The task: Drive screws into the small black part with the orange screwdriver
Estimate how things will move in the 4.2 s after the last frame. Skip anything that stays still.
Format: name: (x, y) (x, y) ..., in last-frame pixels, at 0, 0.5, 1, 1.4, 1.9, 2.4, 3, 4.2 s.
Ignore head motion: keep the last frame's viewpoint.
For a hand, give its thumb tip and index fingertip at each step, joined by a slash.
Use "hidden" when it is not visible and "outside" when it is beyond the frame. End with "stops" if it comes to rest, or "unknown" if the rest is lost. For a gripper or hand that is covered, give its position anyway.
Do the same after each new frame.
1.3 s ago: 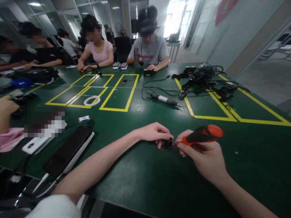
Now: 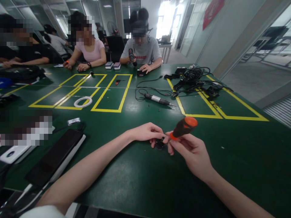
orange and black screwdriver: (179, 130) (181, 126) (183, 128) (192, 132) (190, 135) (190, 131) (192, 135) (196, 134)
right hand: (168, 140)/(166, 141) (170, 139)/(166, 141) (171, 139)/(169, 143) (168, 142)/(172, 143) (168, 143)/(169, 141) (169, 141)/(169, 139) (167, 142)/(172, 142) (170, 140)/(170, 141)

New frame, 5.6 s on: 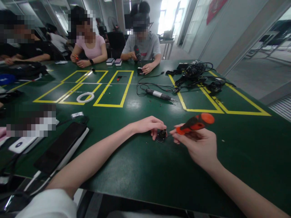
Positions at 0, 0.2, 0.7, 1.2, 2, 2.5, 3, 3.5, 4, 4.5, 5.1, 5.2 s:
orange and black screwdriver: (189, 126) (188, 123) (186, 121) (187, 120) (186, 122) (188, 125) (189, 128) (191, 125) (192, 123) (185, 121) (189, 125) (189, 124)

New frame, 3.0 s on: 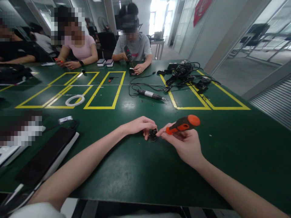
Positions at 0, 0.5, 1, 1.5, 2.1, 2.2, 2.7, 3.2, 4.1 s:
orange and black screwdriver: (178, 126) (179, 123) (179, 121) (174, 119) (177, 123) (177, 122) (180, 135) (175, 119) (174, 130)
right hand: (159, 133)/(161, 133) (161, 132)/(162, 131) (164, 130)/(163, 130) (163, 133)/(161, 131) (161, 133)/(162, 130) (160, 132)/(162, 132) (161, 139)/(164, 130) (162, 131)/(159, 133) (159, 135)/(159, 136)

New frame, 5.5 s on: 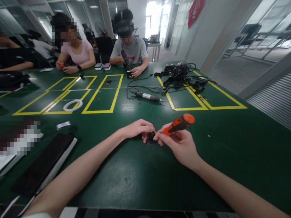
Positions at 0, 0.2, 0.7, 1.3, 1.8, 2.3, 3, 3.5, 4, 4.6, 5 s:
orange and black screwdriver: (175, 127) (171, 125) (174, 127) (173, 127) (179, 135) (173, 130) (173, 123) (173, 125) (169, 129) (176, 127) (176, 129)
left hand: (155, 131)/(152, 137) (155, 131)/(152, 136) (155, 132)/(154, 137) (161, 134)/(154, 137) (160, 136)/(156, 140) (163, 130)/(156, 138) (150, 131)/(154, 135) (148, 144)/(155, 134) (151, 145)/(153, 138) (143, 155)/(145, 144) (145, 150)/(144, 148)
right hand: (158, 135)/(158, 135) (157, 135)/(159, 139) (160, 135)/(159, 137) (162, 134)/(158, 140) (163, 136)/(161, 143) (162, 134)/(157, 141) (159, 132)/(158, 132) (159, 135)/(158, 132) (159, 137)/(157, 139) (162, 135)/(158, 137) (161, 136)/(160, 142)

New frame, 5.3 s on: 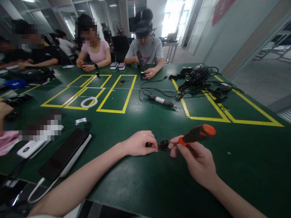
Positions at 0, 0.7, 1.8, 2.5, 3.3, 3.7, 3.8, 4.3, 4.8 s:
orange and black screwdriver: (192, 136) (193, 140) (197, 143) (194, 138) (190, 134) (190, 132) (195, 134) (191, 135) (195, 135)
left hand: (158, 151)/(156, 153) (162, 156)/(167, 140) (163, 152)/(165, 143) stops
right hand: (178, 144)/(170, 146) (175, 146)/(171, 147) (173, 146)/(173, 147) (171, 145)/(175, 148) (176, 145)/(172, 144) (177, 143)/(173, 145) (177, 144)/(174, 145) (176, 146)/(172, 146) (177, 143)/(172, 144)

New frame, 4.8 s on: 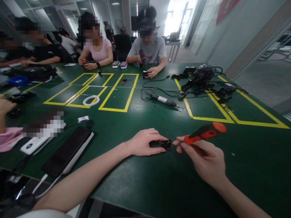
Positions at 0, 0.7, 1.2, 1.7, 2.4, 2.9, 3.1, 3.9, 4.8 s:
orange and black screwdriver: (199, 134) (199, 138) (197, 136) (198, 135) (202, 141) (203, 142) (196, 134) (201, 144) (201, 139)
right hand: (180, 143)/(175, 143) (178, 145)/(176, 147) (179, 145)/(178, 148) (178, 145)/(177, 146) (178, 143)/(179, 146) (176, 145)/(178, 144) (178, 143)/(175, 145) (173, 146)/(173, 144) (176, 145)/(175, 146)

